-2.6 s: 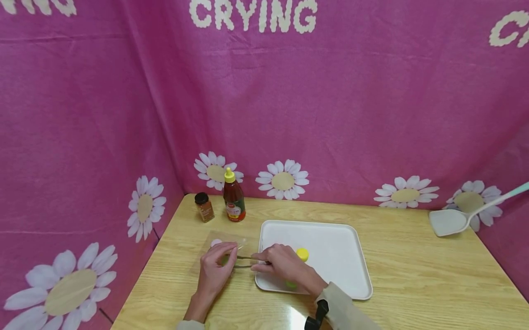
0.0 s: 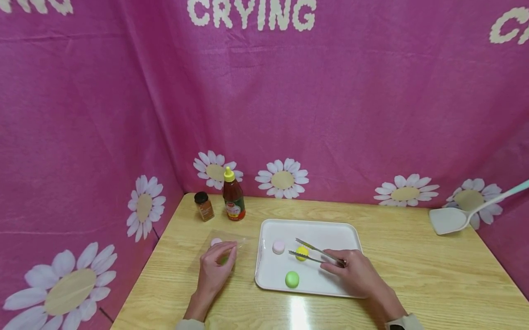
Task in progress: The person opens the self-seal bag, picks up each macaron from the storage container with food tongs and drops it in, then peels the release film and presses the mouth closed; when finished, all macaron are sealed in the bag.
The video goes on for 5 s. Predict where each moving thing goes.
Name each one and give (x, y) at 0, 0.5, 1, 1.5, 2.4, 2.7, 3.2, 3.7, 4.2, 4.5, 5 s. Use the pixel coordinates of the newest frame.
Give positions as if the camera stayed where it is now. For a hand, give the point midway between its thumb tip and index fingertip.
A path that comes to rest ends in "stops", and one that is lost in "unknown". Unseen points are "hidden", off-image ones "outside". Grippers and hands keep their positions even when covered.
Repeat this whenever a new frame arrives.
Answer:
metal food tongs: (319, 257) (323, 260) (324, 259) (323, 258) (318, 252) (308, 255) (282, 258) (267, 253) (256, 252) (253, 252) (249, 252)
yellow macaron: (302, 252) (302, 252) (302, 251) (302, 250) (297, 243) (284, 246) (260, 252) (244, 247) (237, 243) (235, 242) (232, 240)
right hand: (322, 254) (326, 257) (328, 256) (326, 256) (321, 251) (310, 254) (286, 256) (270, 252) (259, 250) (257, 252) (254, 252)

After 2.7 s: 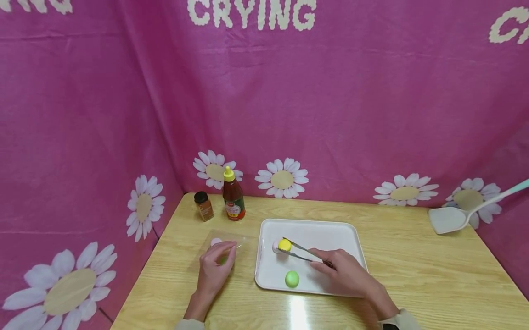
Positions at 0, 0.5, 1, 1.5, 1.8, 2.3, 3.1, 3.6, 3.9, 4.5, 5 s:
metal food tongs: (308, 255) (282, 257) (267, 253) (256, 252) (253, 252) (249, 252) (257, 252) (278, 251) (290, 253) (314, 275) (318, 288)
yellow macaron: (284, 246) (260, 252) (244, 246) (237, 242) (234, 241) (232, 240) (229, 249) stops
right hand: (310, 254) (286, 256) (270, 251) (259, 249) (257, 251) (254, 251) (260, 251) (284, 253) (296, 254) (317, 274) (320, 289)

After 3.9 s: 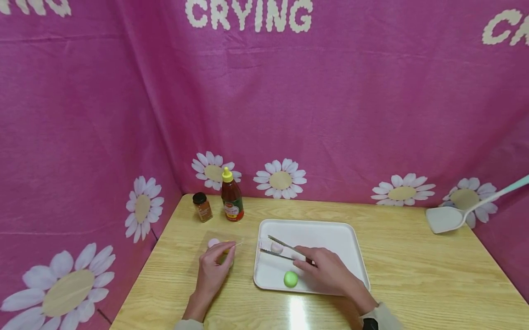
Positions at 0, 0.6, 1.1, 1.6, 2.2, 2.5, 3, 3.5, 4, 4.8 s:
metal food tongs: (288, 253) (312, 275) (317, 288) (317, 288) (316, 288) (317, 287) (321, 284) (319, 272) (307, 263) (281, 252)
green macaron: (290, 279) (290, 279) (290, 279) (291, 277) (292, 275) (292, 275) (295, 271) (292, 260) (281, 251) (255, 246)
right hand: (295, 254) (316, 273) (319, 289) (319, 290) (321, 290) (321, 289) (324, 281) (322, 270) (310, 260) (284, 251)

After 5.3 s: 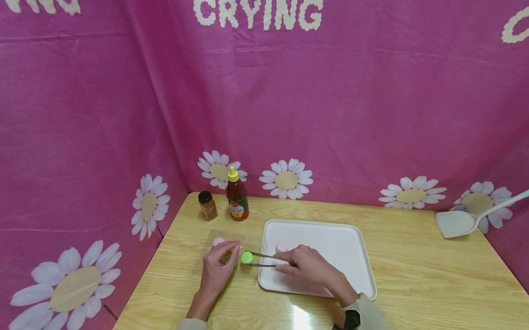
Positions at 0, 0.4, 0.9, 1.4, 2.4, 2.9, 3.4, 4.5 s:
metal food tongs: (271, 261) (269, 266) (267, 266) (271, 261) (301, 250) (302, 251) (302, 248) (306, 244)
pink macaron: (282, 247) (282, 247) (282, 247) (282, 247) (282, 247) (282, 245) (283, 241) (287, 236)
right hand: (277, 261) (275, 264) (273, 265) (277, 260) (306, 250) (306, 249) (307, 247) (310, 243)

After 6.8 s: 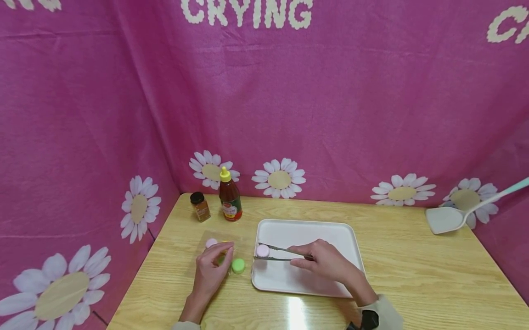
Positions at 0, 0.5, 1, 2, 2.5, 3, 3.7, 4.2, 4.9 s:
metal food tongs: (286, 255) (273, 259) (266, 255) (250, 253) (256, 253) (280, 255) (353, 250) (399, 258) (396, 262)
pink macaron: (262, 250) (250, 254) (245, 251) (232, 250) stops
right hand: (290, 254) (276, 256) (270, 252) (254, 250) (261, 252) (285, 253) (354, 250) (399, 258) (395, 265)

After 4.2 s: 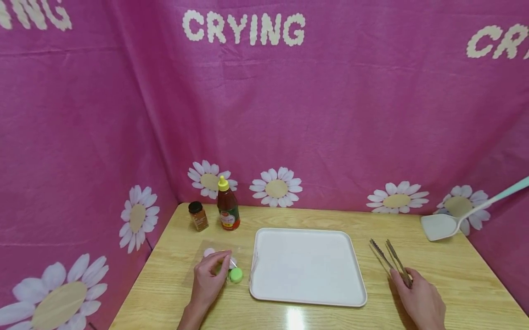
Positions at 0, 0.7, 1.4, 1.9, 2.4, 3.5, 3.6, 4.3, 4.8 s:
clear self-seal bag: (223, 261) (223, 262) (223, 262) (223, 261) (223, 261) (223, 261) (223, 261) (227, 267) (226, 290)
green macaron: (218, 268) (218, 268) (218, 268) (218, 268) (218, 268) (218, 268) (218, 268) (223, 278) (223, 302)
yellow macaron: hidden hidden hidden hidden hidden hidden (220, 256) (221, 273) (222, 285)
green macaron: (236, 275) (236, 275) (236, 275) (236, 275) (236, 275) (236, 275) (236, 275) (239, 279) (241, 301)
pink macaron: (232, 263) (232, 263) (232, 263) (232, 263) (232, 263) (232, 263) (232, 263) (234, 268) (233, 288)
left hand: (234, 251) (235, 250) (235, 250) (235, 250) (234, 249) (234, 248) (235, 244) (255, 244) (250, 269)
right hand: (395, 264) (392, 272) (363, 262) (278, 284) (248, 274) (241, 275) (242, 276) (239, 287) (243, 309)

